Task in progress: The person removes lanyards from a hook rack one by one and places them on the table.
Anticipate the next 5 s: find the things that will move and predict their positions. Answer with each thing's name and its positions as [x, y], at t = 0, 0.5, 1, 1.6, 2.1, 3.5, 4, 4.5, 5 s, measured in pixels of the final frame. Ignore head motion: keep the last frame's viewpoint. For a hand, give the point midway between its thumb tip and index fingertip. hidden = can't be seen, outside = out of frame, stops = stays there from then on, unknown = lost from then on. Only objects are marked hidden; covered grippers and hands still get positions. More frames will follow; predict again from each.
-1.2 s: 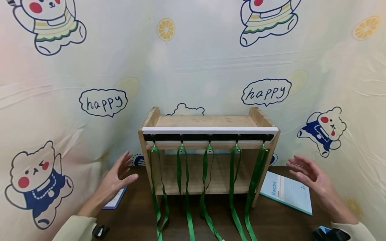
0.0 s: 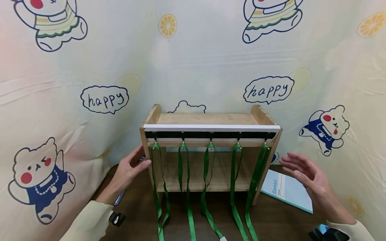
green lanyard with white clip: [252, 191] [252, 191] [252, 191] [251, 192] [251, 191] [258, 196] [261, 200] [259, 214] [260, 222]
right hand: [286, 161] [280, 160] [268, 155] [262, 155] [256, 154] [264, 158] [263, 175] [262, 191] [259, 207]

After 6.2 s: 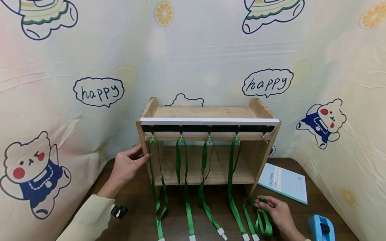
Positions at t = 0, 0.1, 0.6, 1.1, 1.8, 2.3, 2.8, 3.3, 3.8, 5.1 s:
right hand: [253, 201] [254, 201] [253, 199] [256, 198] [264, 185] [274, 164] [277, 146] [257, 143] [245, 145] [222, 145]

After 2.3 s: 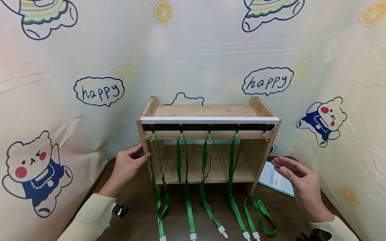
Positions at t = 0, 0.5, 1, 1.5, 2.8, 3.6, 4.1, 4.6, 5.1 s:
green lanyard with white clip: [230, 185] [230, 185] [230, 185] [230, 185] [230, 185] [235, 186] [237, 188] [237, 194] [240, 207]
right hand: [274, 163] [277, 145] [257, 142] [245, 144] [223, 143] [227, 145] [231, 147] [235, 160] [238, 177]

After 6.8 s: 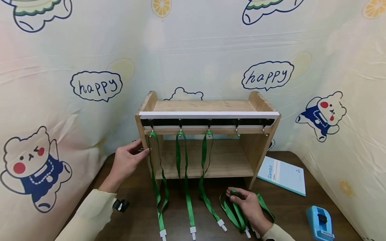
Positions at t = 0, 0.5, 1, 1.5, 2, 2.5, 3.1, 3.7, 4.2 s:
right hand: [224, 192] [225, 188] [235, 177] [240, 169] [245, 158] [238, 144] [220, 142] [209, 141] [202, 140]

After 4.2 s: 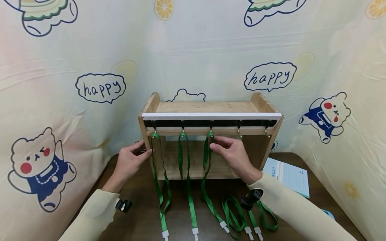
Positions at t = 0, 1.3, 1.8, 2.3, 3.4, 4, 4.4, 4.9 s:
green lanyard with white clip: [204, 181] [207, 182] [208, 184] [208, 188] [214, 209] [211, 211] stops
right hand: [204, 141] [199, 141] [204, 144] [208, 151] [210, 179] [205, 190] [202, 192] [200, 191]

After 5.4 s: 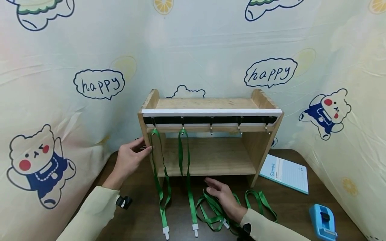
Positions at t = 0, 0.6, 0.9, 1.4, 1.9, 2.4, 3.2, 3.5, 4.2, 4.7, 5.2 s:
green lanyard with white clip: [186, 177] [186, 177] [186, 177] [186, 177] [186, 177] [186, 177] [186, 177] [186, 177] [186, 178] [186, 180] [189, 191]
right hand: [201, 182] [206, 179] [213, 171] [221, 158] [211, 148] [189, 143] [176, 141] [172, 140] [170, 137] [170, 144] [176, 161]

